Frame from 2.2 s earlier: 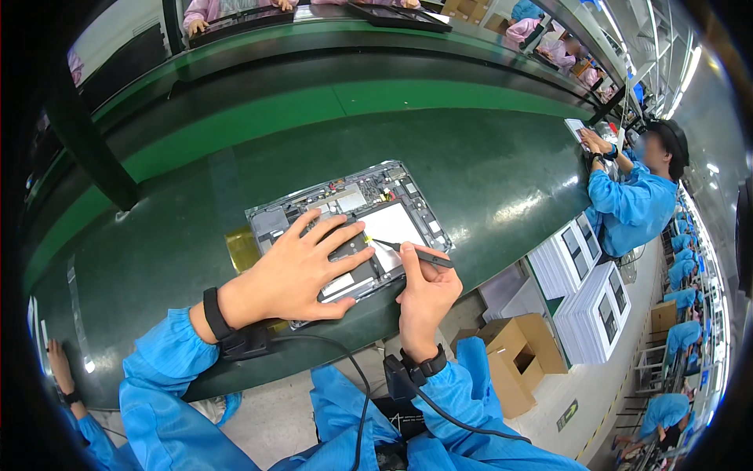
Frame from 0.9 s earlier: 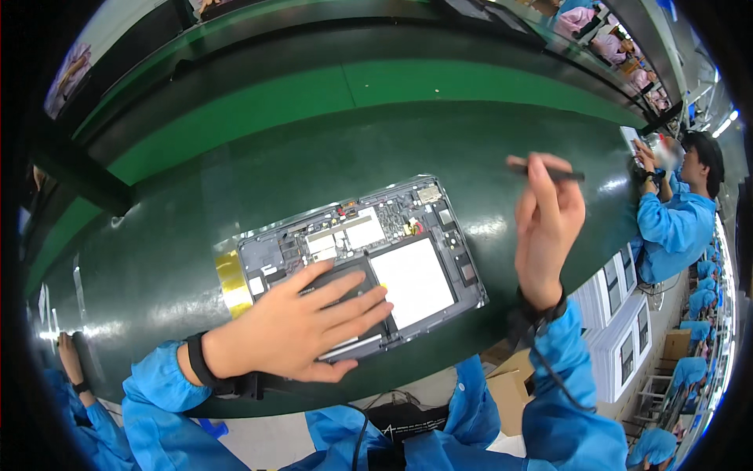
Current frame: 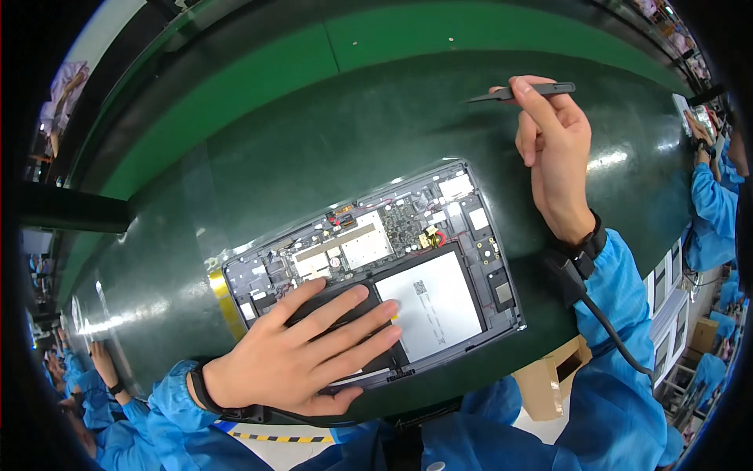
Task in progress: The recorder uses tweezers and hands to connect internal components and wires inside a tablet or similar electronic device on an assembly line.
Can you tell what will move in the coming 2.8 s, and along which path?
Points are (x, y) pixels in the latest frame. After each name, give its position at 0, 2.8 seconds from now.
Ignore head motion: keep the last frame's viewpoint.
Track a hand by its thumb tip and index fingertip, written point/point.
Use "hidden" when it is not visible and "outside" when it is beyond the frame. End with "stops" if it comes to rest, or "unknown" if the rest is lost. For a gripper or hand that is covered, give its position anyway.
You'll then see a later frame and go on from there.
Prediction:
open tablet chassis: (374, 283) (120, 311)
black tweezers: (525, 92) (498, 90)
left hand: (353, 386)/(386, 326) (104, 335)/(103, 322)
right hand: (520, 84)/(512, 83) (506, 82)/(495, 86)

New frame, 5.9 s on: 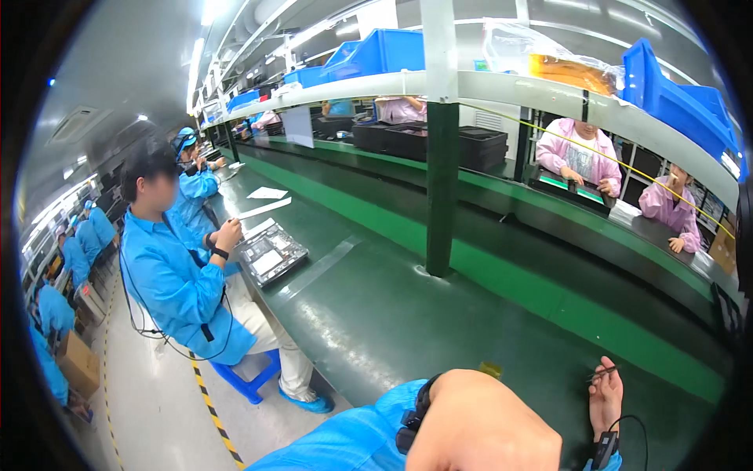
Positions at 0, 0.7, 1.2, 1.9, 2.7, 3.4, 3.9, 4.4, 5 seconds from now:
black tweezers: (601, 373) (605, 377) (592, 382) (588, 384) (602, 382) (593, 381) (595, 381) (598, 376) (599, 371)
right hand: (608, 374)/(607, 359) (608, 376)/(603, 362) (601, 379)/(593, 367) (600, 378)/(594, 372) (605, 382)/(604, 377) (605, 373)/(594, 375) stops

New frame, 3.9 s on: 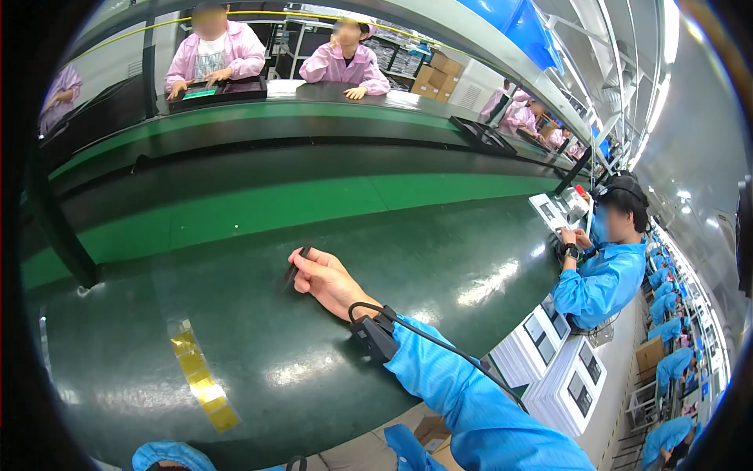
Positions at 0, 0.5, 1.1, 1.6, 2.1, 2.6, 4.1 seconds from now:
black tweezers: (295, 267) (294, 261) (293, 254) (292, 256) (326, 245) (315, 265) (280, 270)
right hand: (297, 260)/(291, 257) (296, 260)/(293, 257) (295, 259)/(287, 256) (306, 255)/(288, 245) (330, 246)/(315, 255) (312, 251)/(315, 259) (275, 258)/(278, 267)

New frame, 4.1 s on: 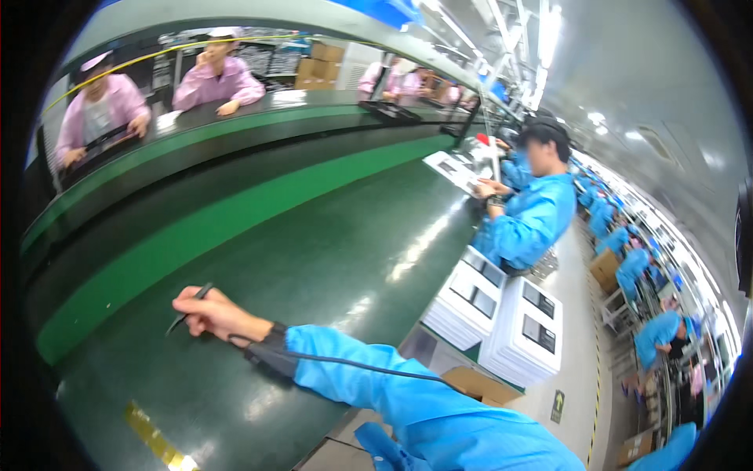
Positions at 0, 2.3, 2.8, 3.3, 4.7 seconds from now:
black tweezers: (188, 309) (198, 302) (199, 302) (190, 299) (199, 291)
right hand: (179, 299)/(186, 306) (190, 288)/(199, 300) (189, 292)/(199, 300) (193, 283)/(184, 289) (202, 287)/(192, 278)

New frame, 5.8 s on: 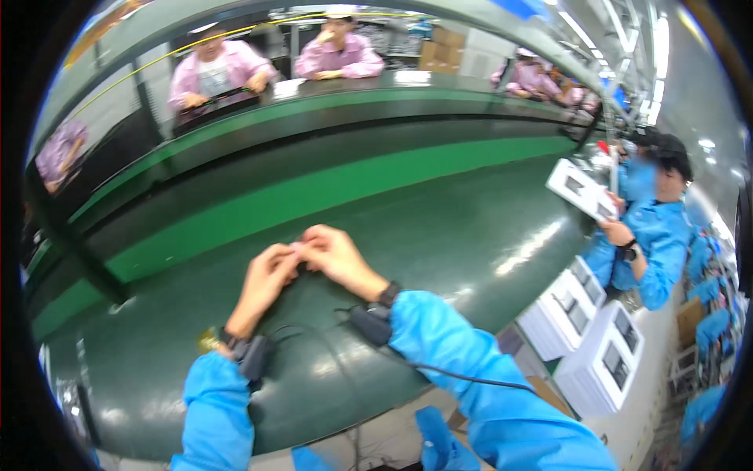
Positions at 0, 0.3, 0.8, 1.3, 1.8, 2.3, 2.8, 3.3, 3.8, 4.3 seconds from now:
black tweezers: (299, 254) (277, 260) (289, 244) (287, 240) (308, 249) (313, 252) (306, 253) (295, 243) (310, 236) (308, 236)
left hand: (296, 254)/(298, 256) (275, 256)/(279, 261) (273, 245)/(278, 257) (276, 245)/(274, 249) (308, 248)/(305, 247) (305, 248)/(301, 246) (304, 249)/(297, 247) (294, 237)/(288, 241) (301, 242)/(299, 244) (299, 249)/(299, 246)
right hand: (296, 246)/(301, 246) (278, 246)/(286, 256) (289, 233)/(292, 250) (294, 232)/(293, 237) (311, 242)/(305, 234) (313, 238)/(309, 238) (310, 247)/(306, 243) (319, 236)/(312, 241) (325, 225)/(321, 228) (307, 236)/(304, 237)

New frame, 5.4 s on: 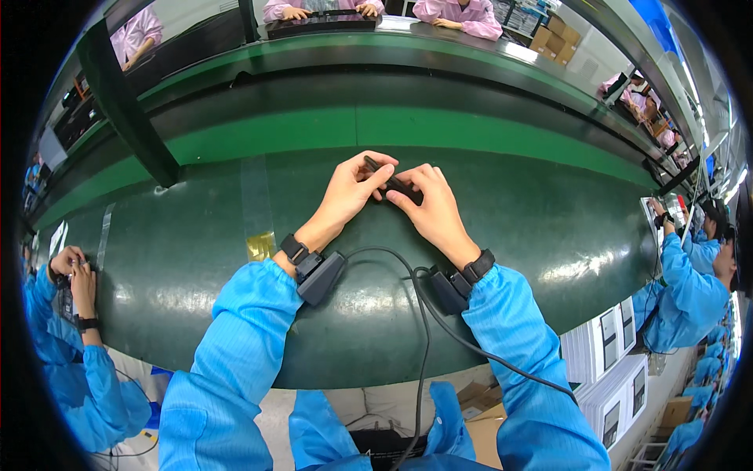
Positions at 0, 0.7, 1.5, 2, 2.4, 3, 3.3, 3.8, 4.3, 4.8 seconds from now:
black tweezers: (392, 180) (408, 175) (403, 182) (391, 177) (397, 178) (395, 172) (393, 173) (398, 168) (398, 174) (421, 168)
left hand: (390, 165)/(394, 164) (402, 188)/(400, 182) (401, 183)/(400, 177) (390, 171)/(388, 164) (394, 173)/(391, 165) (392, 172)/(389, 167) (395, 172)/(391, 171) (388, 165)/(385, 167) stops
right hand: (393, 192)/(400, 180) (406, 174)/(403, 166) (414, 168)/(403, 166) (394, 188)/(395, 173) (394, 186)/(393, 172) (398, 182)/(392, 170) (399, 179)/(395, 172) (413, 170)/(403, 177) (403, 174)/(404, 173) (417, 168)/(417, 163)

